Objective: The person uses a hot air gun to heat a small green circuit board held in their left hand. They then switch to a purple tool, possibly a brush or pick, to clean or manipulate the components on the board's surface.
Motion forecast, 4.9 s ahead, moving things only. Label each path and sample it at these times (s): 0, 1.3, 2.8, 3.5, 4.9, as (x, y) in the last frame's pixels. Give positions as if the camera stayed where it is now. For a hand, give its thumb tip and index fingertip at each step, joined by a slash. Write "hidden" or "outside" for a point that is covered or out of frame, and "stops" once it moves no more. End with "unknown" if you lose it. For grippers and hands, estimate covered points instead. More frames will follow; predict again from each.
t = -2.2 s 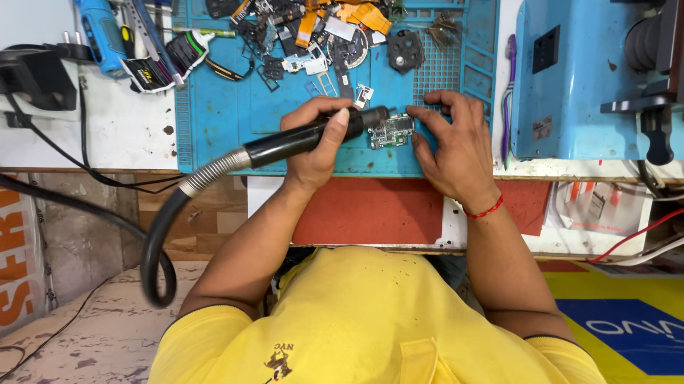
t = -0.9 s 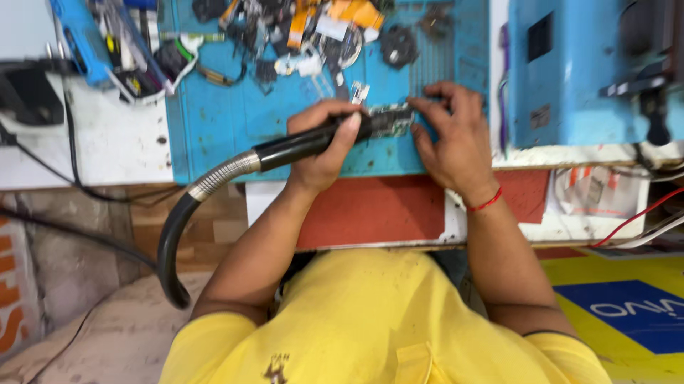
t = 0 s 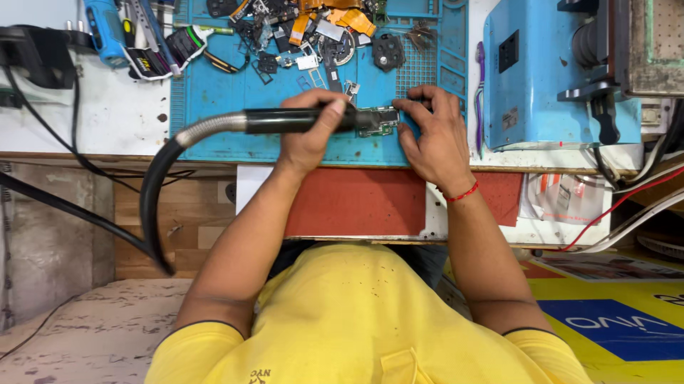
black hot air gun with hose: (299, 119) (300, 133) (309, 137) (302, 143) (301, 133)
left hand: (341, 109)/(345, 105) (340, 118)/(347, 113) (346, 118)/(347, 112) (343, 127)/(347, 121) (342, 115)/(346, 109)

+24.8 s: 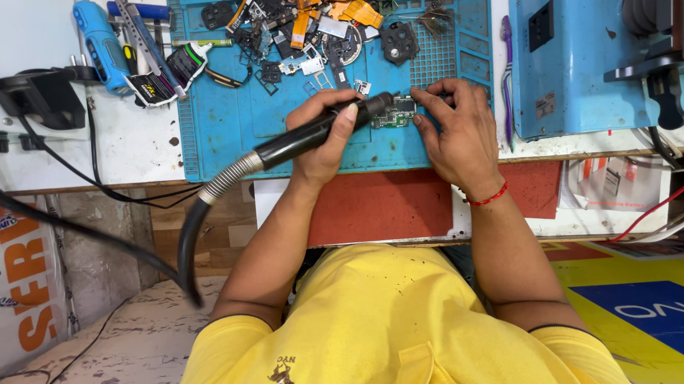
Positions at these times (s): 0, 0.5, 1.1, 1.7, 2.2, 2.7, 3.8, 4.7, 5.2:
black hot air gun with hose: (311, 133) (313, 135) (341, 193) (36, 155) (55, 130) (60, 126) stops
small green circuit board: (393, 112) (391, 109) (408, 107) (408, 107) (408, 107) (408, 107) (406, 114) (403, 120) (404, 121)
purple toothbrush: (508, 83) (508, 83) (508, 83) (508, 83) (512, 94) (475, 151) (416, 154) (429, 148) (420, 155)
left hand: (357, 112)/(358, 99) (358, 115)/(363, 102) (364, 202)/(340, 157) (25, 196)/(25, 167) (66, 170)/(91, 149) (370, 138)/(362, 106) (387, 139)/(380, 91) (385, 148)/(377, 93) (386, 148)/(374, 101)
right hand: (415, 119)/(413, 93) (414, 120)/(411, 93) (375, 171)/(362, 140) (461, 144)/(498, 105) (475, 160)/(488, 137) (467, 184)/(469, 149) (433, 173)/(411, 147) (442, 174)/(421, 139) (436, 173)/(414, 145)

